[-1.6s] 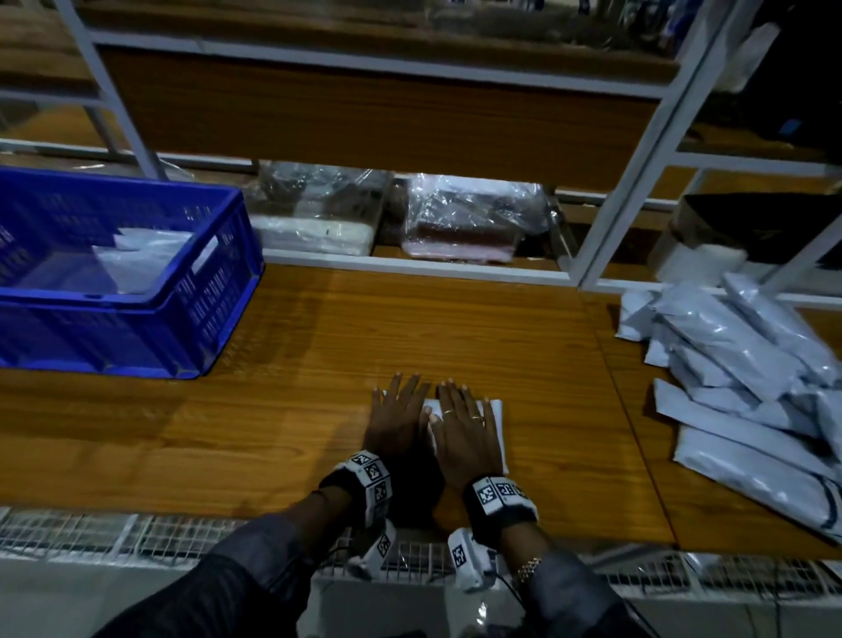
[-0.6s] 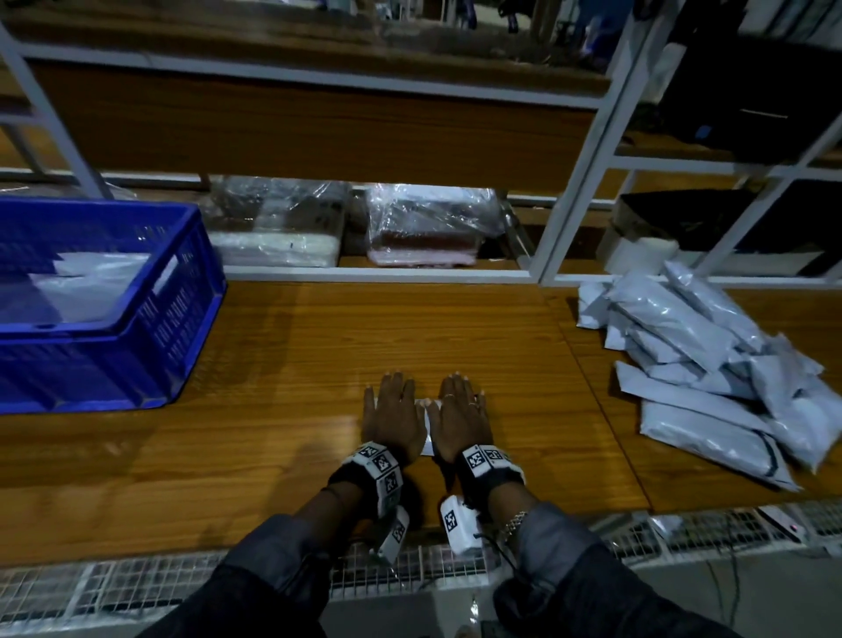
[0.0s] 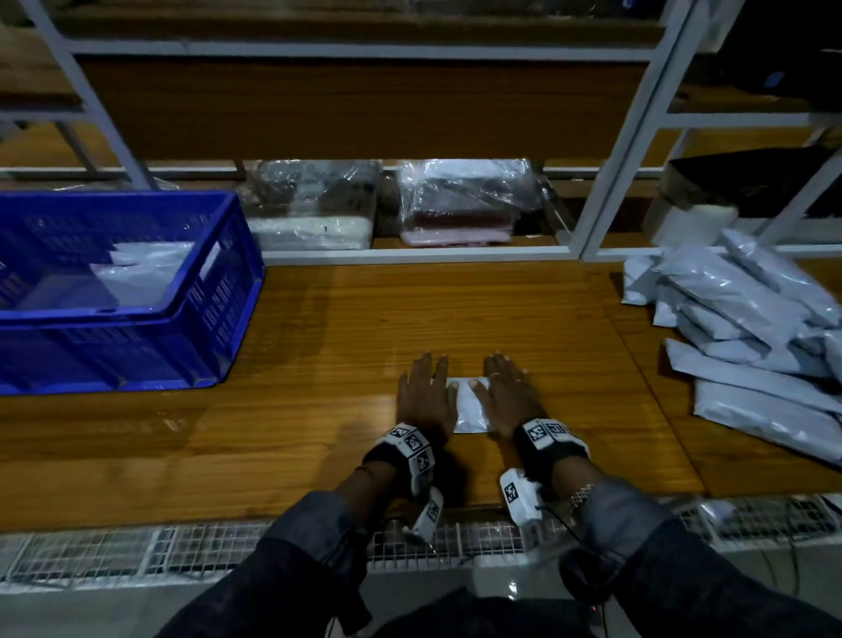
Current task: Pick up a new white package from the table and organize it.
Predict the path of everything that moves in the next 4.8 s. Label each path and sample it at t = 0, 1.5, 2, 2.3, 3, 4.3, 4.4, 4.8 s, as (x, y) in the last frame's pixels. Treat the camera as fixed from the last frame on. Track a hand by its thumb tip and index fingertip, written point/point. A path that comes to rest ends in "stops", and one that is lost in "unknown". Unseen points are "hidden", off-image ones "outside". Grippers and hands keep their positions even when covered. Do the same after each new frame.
white plastic package: (468, 405) (464, 407) (465, 404) (453, 413) (458, 413) stops
left hand: (453, 383)/(442, 362) (452, 435)/(438, 381) (439, 388)/(430, 371) (427, 387)/(409, 375) (444, 392)/(441, 387) (450, 387)/(435, 388) (451, 397)/(434, 392) (439, 387)/(427, 360)
right hand: (474, 382)/(490, 359) (474, 437)/(480, 384) (484, 390)/(501, 382) (481, 386)/(492, 373) (457, 389)/(468, 372) (460, 388)/(474, 362) (460, 387)/(475, 361) (484, 387)/(502, 362)

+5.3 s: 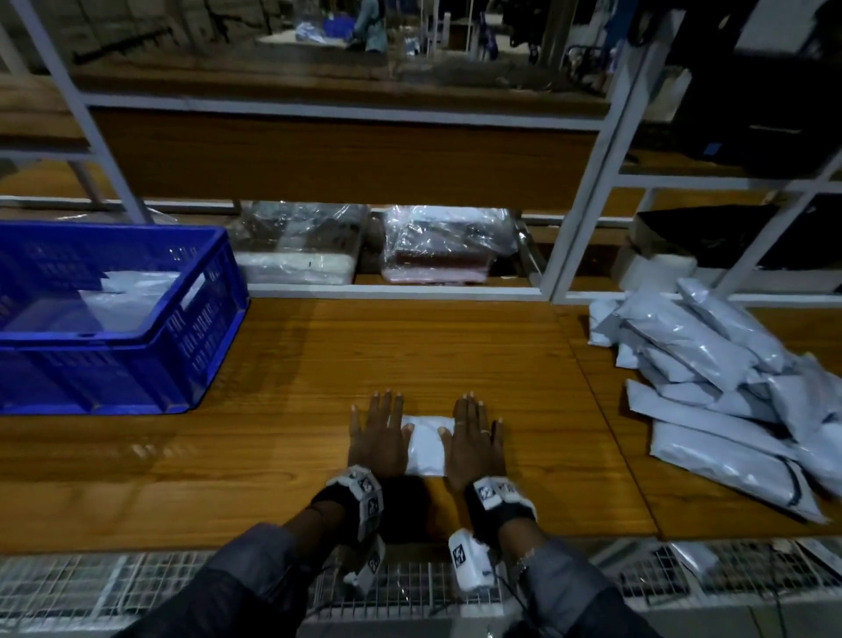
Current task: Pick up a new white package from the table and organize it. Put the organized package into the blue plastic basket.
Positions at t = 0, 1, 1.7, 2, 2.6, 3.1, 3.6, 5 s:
white plastic package: (426, 445) (425, 458) (423, 444) (421, 445) (424, 445) (412, 446) (294, 392) (81, 276)
left hand: (411, 426)/(402, 409) (420, 486)/(413, 435) (408, 469)/(407, 445) (411, 458)/(410, 434) (417, 462)/(419, 429) (374, 460)/(396, 425) (248, 371)/(250, 369) (31, 277)/(33, 265)
right hand: (444, 424)/(464, 397) (437, 455)/(448, 420) (431, 457)/(433, 421) (431, 455)/(432, 420) (433, 454)/(449, 421) (452, 457)/(435, 424) (346, 374)/(347, 370) (142, 266)/(146, 249)

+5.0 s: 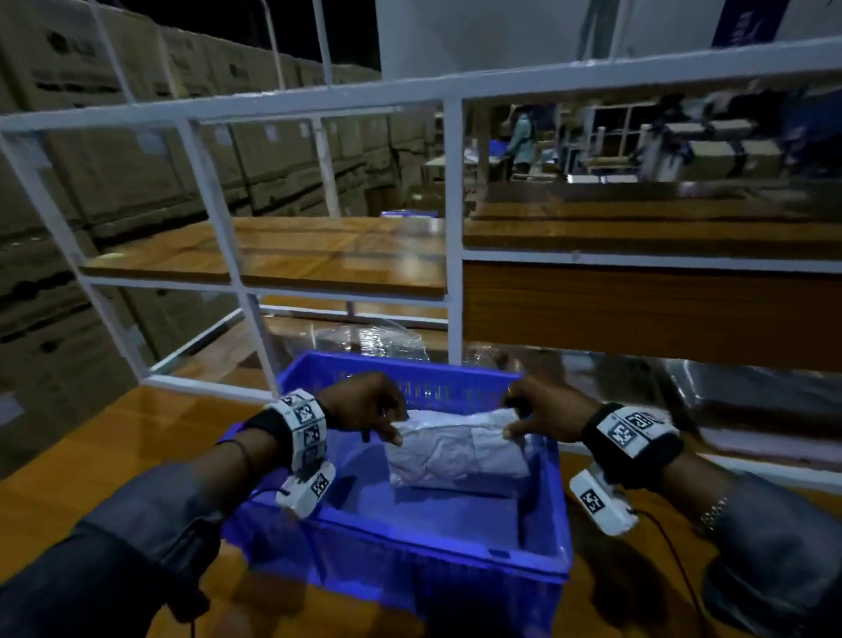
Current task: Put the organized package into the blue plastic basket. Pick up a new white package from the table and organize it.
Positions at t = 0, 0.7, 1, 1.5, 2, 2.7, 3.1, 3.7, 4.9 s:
white plastic package: (455, 447) (461, 465) (462, 466) (462, 484) stops
left hand: (399, 440)/(395, 422) (421, 464)/(420, 445) (421, 467)/(418, 444) (436, 446)/(426, 420) (535, 482)/(521, 458) outside outside outside outside
right hand: (506, 436)/(506, 413) (514, 465)/(512, 441) (516, 467)/(512, 439) (515, 446)/(516, 423) (580, 499)/(591, 481) outside outside outside outside

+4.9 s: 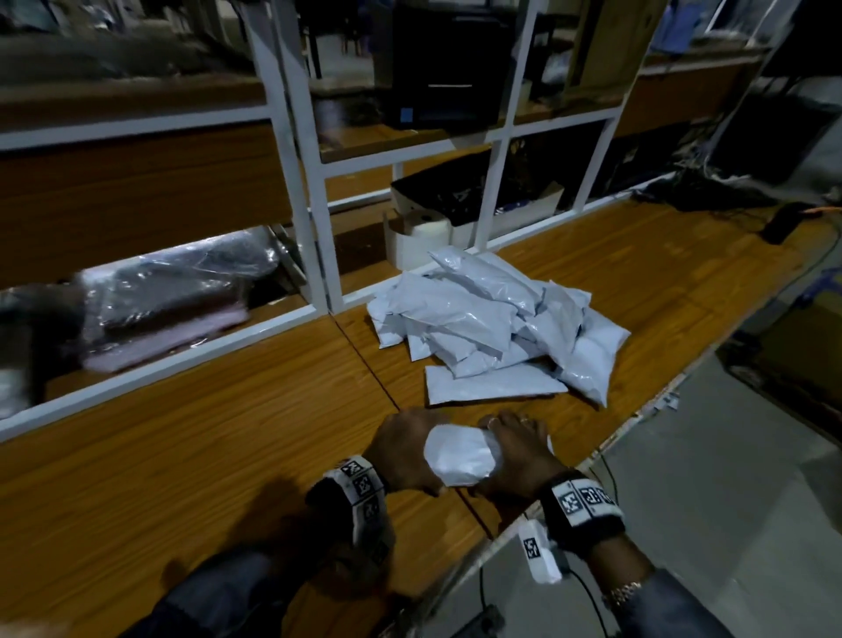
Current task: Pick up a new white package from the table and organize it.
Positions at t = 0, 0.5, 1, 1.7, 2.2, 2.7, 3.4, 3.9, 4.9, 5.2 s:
white plastic package with dark stripe: (462, 454) (242, 574) outside (175, 622) (173, 627) (162, 635) (167, 630) (167, 631) outside outside
left hand: (444, 496)/(447, 426) outside/(225, 550) outside/(76, 599) outside/(159, 600) outside/(105, 595) outside/(140, 607) outside/(110, 593) outside/(151, 596) outside outside
right hand: (473, 490)/(479, 424) (269, 613)/(268, 519) outside/(165, 554) (173, 620)/(195, 551) (199, 595)/(232, 526) (169, 618)/(160, 564) (193, 598)/(229, 530) (187, 628)/(170, 573) outside/(185, 589) (206, 572)/(203, 540)

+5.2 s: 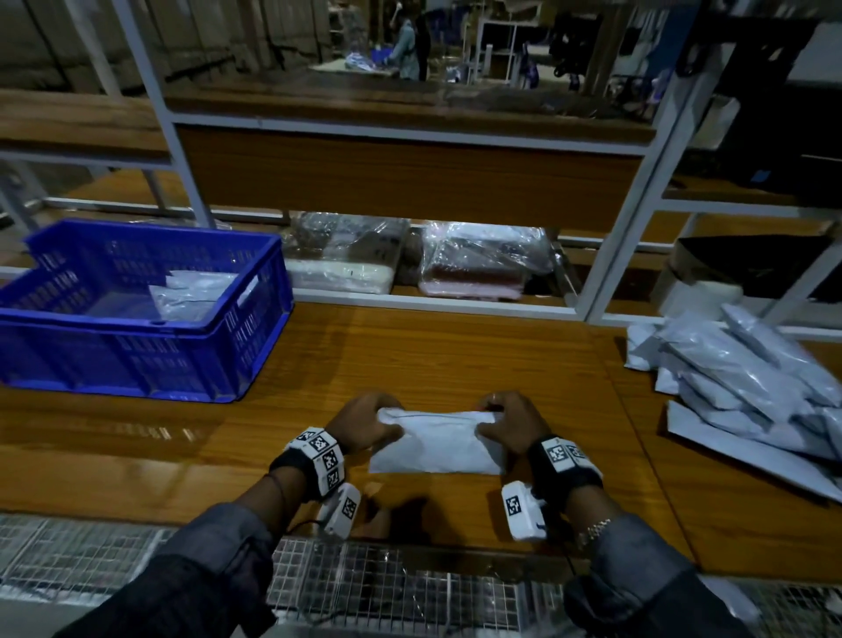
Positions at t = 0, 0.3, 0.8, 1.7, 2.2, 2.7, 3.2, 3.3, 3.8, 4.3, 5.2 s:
left hand: (401, 430)/(403, 420) (415, 426)/(410, 410) (420, 431)/(415, 417) (422, 425)/(408, 395) (423, 436)/(414, 410) (415, 434)/(410, 408) (426, 451)/(427, 428) (425, 451)/(424, 429) (417, 468)/(416, 410) (403, 431)/(387, 423) (410, 465)/(408, 418)
right hand: (476, 428)/(479, 410) (457, 423)/(454, 409) (436, 425)/(438, 403) (447, 423)/(451, 397) (438, 429)/(439, 403) (458, 428)/(469, 403) (444, 439)/(443, 408) (444, 435)/(444, 407) (465, 468)/(459, 413) (473, 427)/(484, 424) (451, 474)/(454, 421)

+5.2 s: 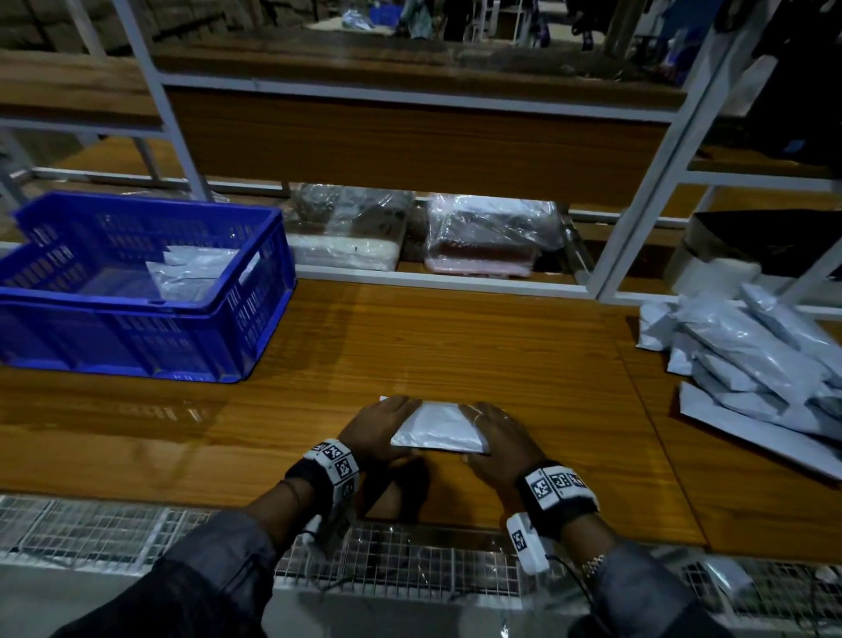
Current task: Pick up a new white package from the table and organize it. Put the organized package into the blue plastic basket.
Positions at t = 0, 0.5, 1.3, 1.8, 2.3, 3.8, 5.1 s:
white plastic package with dark stripe: (438, 426) (432, 403) (271, 290) (100, 202) (146, 242) (120, 273) hidden
left hand: (420, 447)/(416, 399) (402, 405)/(401, 393) (208, 312)/(211, 284) (67, 220)/(65, 214) (120, 258)/(127, 250) (138, 220)/(144, 203) (614, 436)/(611, 417)
right hand: (461, 456)/(463, 402) (457, 421)/(460, 403) (325, 313)/(331, 308) (173, 220)/(176, 206) (207, 255)/(224, 242) (178, 229)/(196, 214) (684, 489)/(694, 475)

